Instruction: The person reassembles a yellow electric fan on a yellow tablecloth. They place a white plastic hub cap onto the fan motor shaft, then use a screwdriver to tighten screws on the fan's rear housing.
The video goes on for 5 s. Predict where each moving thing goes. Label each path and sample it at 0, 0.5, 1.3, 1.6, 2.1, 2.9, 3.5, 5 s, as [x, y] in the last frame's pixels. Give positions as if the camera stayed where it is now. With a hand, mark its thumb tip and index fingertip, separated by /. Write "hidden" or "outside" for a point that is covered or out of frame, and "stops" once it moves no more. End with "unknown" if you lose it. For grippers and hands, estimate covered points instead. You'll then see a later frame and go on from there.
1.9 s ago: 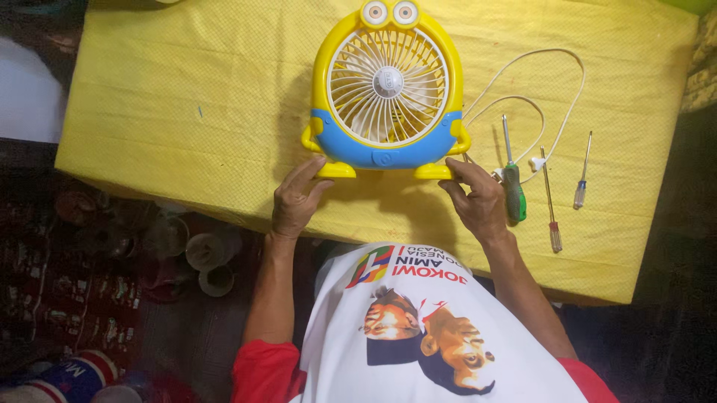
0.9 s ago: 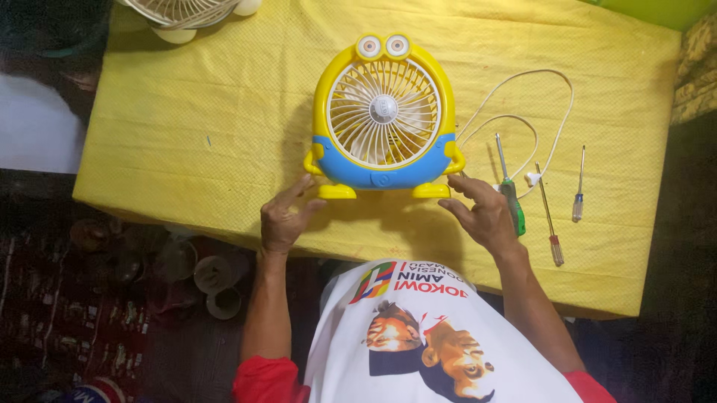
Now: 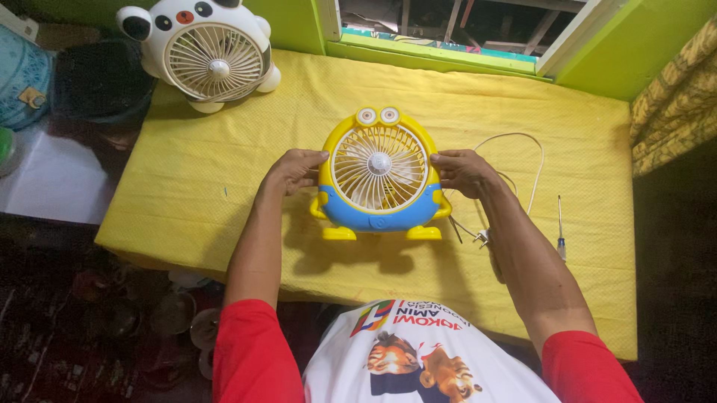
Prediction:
yellow minion electric fan: [380, 174] [383, 144] [387, 161] [383, 193] [385, 210] [381, 220] [370, 162] [380, 179]
left hand: [325, 153]/[329, 159] [319, 140]/[322, 124] [325, 191]/[317, 161] [325, 218]/[318, 191] [303, 210]/[314, 208] [325, 224]/[332, 212] [320, 170]/[323, 157] [331, 196]/[326, 180]
right hand: [433, 155]/[429, 159] [448, 146]/[449, 123] [444, 200]/[456, 176] [441, 221]/[449, 205] [443, 235]/[449, 222] [441, 234]/[437, 223] [425, 167]/[420, 155] [459, 202]/[458, 195]

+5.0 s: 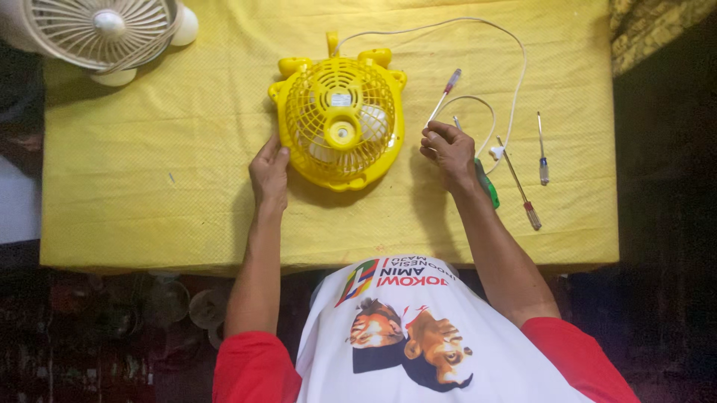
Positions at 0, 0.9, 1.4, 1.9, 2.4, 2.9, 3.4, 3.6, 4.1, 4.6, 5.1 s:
white plastic three-lobed hub cap: [496, 151] [487, 147] [471, 143] [393, 152] [360, 155] [349, 147] [355, 150] [357, 150] [357, 155] [352, 162] [352, 168]
left hand: [286, 149]/[278, 131] [431, 169]/[429, 164] [414, 164]/[411, 158] [379, 162]/[365, 134] [351, 161]/[335, 133] [348, 160]/[327, 126] [345, 159]/[324, 125] [348, 160]/[334, 130] [347, 162]/[350, 151] [338, 161]/[347, 154] [343, 168]/[346, 155]
right hand: [430, 134]/[429, 126] [484, 151]/[487, 139] [468, 143]/[471, 136] [401, 150]/[395, 139] [375, 154]/[369, 145] [364, 154]/[360, 146] [369, 157]/[363, 150] [371, 155]/[365, 149] [370, 164]/[365, 156] [364, 171]/[360, 155] [364, 174]/[360, 163]

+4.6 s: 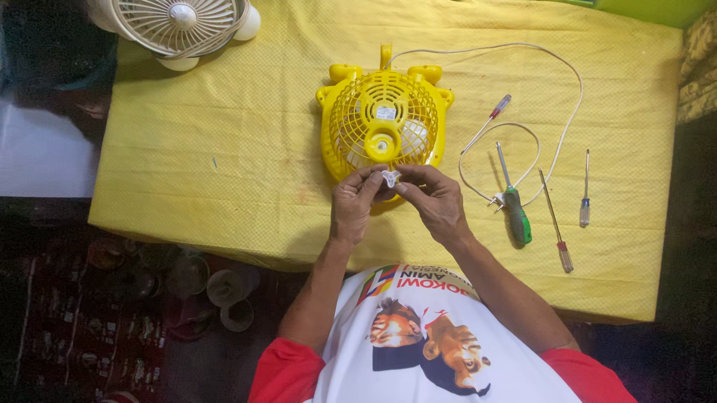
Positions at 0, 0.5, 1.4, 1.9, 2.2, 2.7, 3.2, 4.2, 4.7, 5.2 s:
white plastic three-lobed hub cap: [390, 178] [389, 183] [381, 181] [372, 167] [368, 165] [363, 158] [372, 146] [365, 143] stops
left hand: [377, 175]/[386, 168] [380, 182]/[384, 170] [375, 186]/[379, 172] [367, 172]/[371, 159] [363, 170]/[369, 156] [361, 163]/[359, 147] [371, 149]/[370, 136] [360, 148]/[366, 134] [351, 143]/[355, 130] [353, 144]/[358, 129]
right hand: [400, 187]/[399, 171] [400, 190]/[398, 179] [399, 187]/[397, 175] [402, 185]/[400, 175] [405, 186]/[403, 176] [406, 184]/[403, 176] [406, 182]/[403, 173] [411, 178]/[406, 170] stops

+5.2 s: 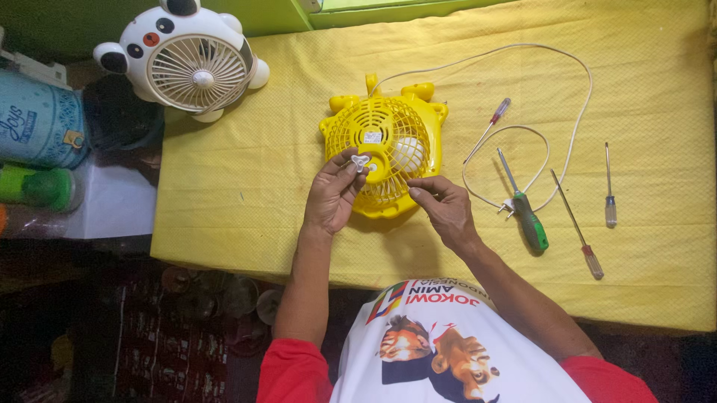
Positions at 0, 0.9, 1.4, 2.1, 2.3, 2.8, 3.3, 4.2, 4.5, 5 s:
yellow minion electric fan: [383, 150] [383, 150] [383, 150] [372, 147] [371, 146] [370, 146] [370, 148] [372, 148] [372, 148] [366, 148]
white plastic three-lobed hub cap: [360, 162] [369, 162] [375, 164] [364, 161] [366, 159] [367, 162] [371, 159] [364, 141] [372, 154] [394, 124]
left hand: [352, 167]/[355, 152] [368, 170]/[361, 138] [372, 171]/[365, 136] [365, 169]/[351, 135] [366, 167]/[351, 135] [364, 169]/[349, 134] [367, 167]/[352, 130] [371, 167]/[352, 129] [371, 167]/[351, 129] [366, 163]/[349, 131]
right hand: [413, 191]/[409, 184] [413, 189]/[409, 182] [397, 174]/[394, 162] [376, 167]/[367, 156] [376, 166]/[368, 155] [373, 168]/[372, 159] [379, 174]/[373, 146] [373, 151]/[370, 139] [379, 158]/[375, 146] [400, 130]/[395, 122]

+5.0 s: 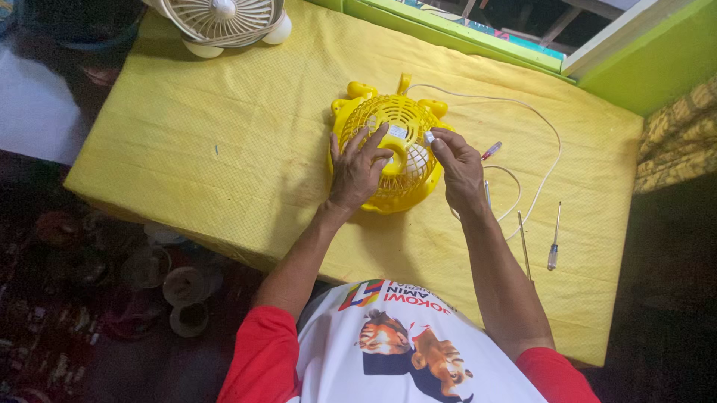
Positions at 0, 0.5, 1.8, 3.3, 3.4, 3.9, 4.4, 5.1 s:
yellow minion electric fan: [389, 149] [399, 152] [410, 144] [406, 145] [406, 145] [393, 148] stops
white plastic three-lobed hub cap: [429, 137] [429, 155] [427, 163] [421, 167] [420, 167] [418, 161] [402, 158] [403, 156]
left hand: [386, 162]/[385, 127] [387, 168]/[379, 126] [378, 166]/[376, 130] [372, 171]/[380, 141] [373, 170]/[380, 139] [378, 169]/[384, 136] [387, 165]/[391, 132] [390, 165]/[395, 134]
right hand: [435, 144]/[429, 135] [442, 159]/[431, 152] [443, 162]/[423, 159] [435, 168]/[422, 163] [434, 168]/[422, 163] [424, 164]/[421, 156] [404, 165]/[410, 153] [409, 167]/[407, 156]

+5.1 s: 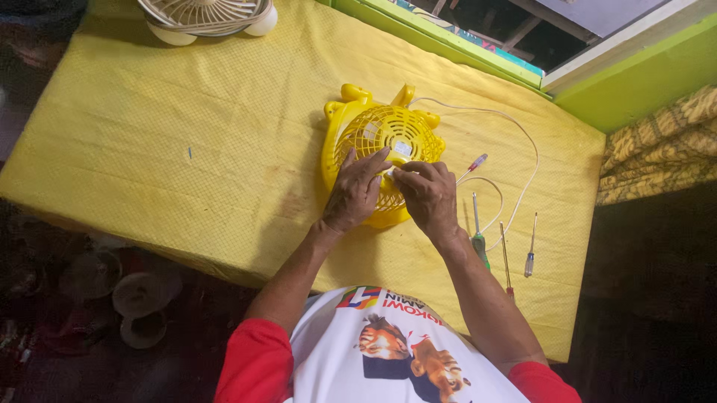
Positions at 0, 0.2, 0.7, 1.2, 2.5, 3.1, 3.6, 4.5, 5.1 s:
left hand: [377, 180]/[384, 150] [385, 190]/[382, 148] [397, 211]/[382, 146] stops

